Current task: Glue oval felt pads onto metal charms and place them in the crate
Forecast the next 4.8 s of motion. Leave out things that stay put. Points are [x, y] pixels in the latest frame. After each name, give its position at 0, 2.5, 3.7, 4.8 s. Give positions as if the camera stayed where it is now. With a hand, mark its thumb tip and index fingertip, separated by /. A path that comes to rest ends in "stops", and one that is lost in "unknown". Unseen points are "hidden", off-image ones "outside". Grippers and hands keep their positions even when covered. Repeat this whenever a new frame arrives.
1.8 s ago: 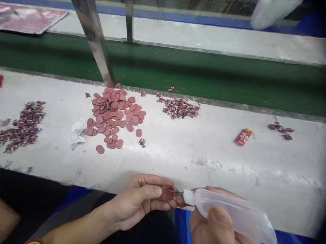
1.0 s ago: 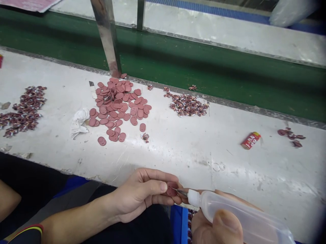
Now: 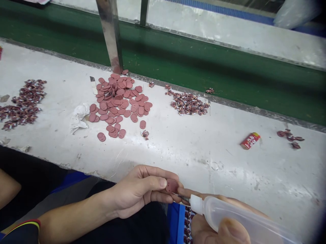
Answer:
clear glue bottle: [242, 222] [185, 154] stops
oval red felt pad: [172, 186] [168, 173] [177, 183] [203, 200]
red and silver metal charm: hidden [188, 182] [183, 183] [210, 203]
left hand: [171, 182]/[179, 181] [168, 170]/[170, 164] [175, 184]/[174, 189] [144, 129]/[149, 129]
right hand: [222, 209]/[225, 205] [186, 183]/[183, 178] [180, 186]/[180, 181] [214, 209]/[208, 201]

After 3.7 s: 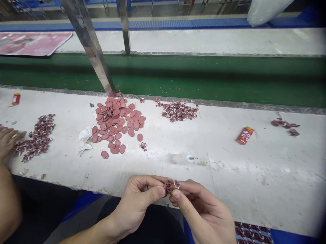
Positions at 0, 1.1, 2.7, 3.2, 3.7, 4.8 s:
clear glue bottle: [181, 159] [181, 159] [181, 159] [181, 159] [181, 159] [221, 198]
oval red felt pad: [169, 187] [205, 203] outside outside outside hidden
red and silver metal charm: [174, 186] [212, 205] outside outside outside hidden
oval red felt pad: hidden hidden hidden hidden [146, 170] [164, 186]
left hand: [166, 188]/[166, 193] [139, 142]/[145, 141] unknown
right hand: [172, 190]/[172, 185] [215, 211]/[212, 204] outside outside outside [199, 185]/[192, 182]

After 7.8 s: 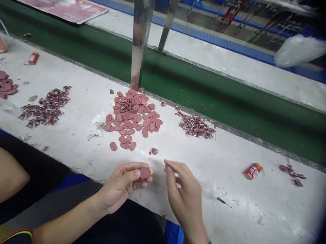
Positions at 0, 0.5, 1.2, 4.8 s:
oval red felt pad: [145, 173] [141, 171] [152, 180] outside
red and silver metal charm: [154, 151] [164, 164] [161, 183] outside
left hand: [143, 170]/[149, 167] [139, 168]/[144, 164] [152, 184]/[154, 172] unknown
right hand: [175, 175]/[167, 170] [163, 166]/[161, 161] [161, 187]/[160, 180] outside

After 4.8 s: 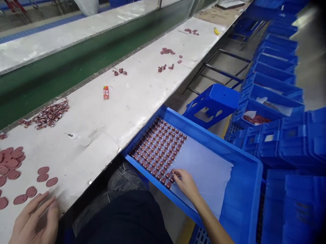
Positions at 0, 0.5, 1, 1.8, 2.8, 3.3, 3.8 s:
clear glue bottle: [81, 139] [81, 139] [81, 139] [86, 136] [89, 136] [65, 139] [10, 153]
oval red felt pad: hidden hidden hidden [44, 155] hidden hidden [24, 169]
right hand: [171, 173]/[171, 171] [169, 170]/[170, 169] [110, 139]/[98, 155] [87, 129]/[81, 137] [90, 129]/[85, 138] [65, 130]/[63, 142] [7, 140]/[13, 157]

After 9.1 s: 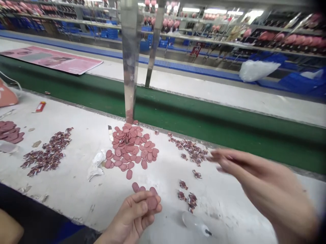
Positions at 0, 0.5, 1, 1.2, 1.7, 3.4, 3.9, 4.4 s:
oval red felt pad: [151, 203] [167, 231] [165, 236] [166, 237] outside outside outside hidden
red and silver metal charm: hidden [174, 230] [174, 234] [173, 236] outside outside outside hidden
left hand: [150, 202]/[152, 195] [167, 235]/[164, 223] outside/[161, 240] outside/[163, 243] outside unknown
right hand: [206, 149]/[205, 146] [173, 240]/[173, 223] unknown

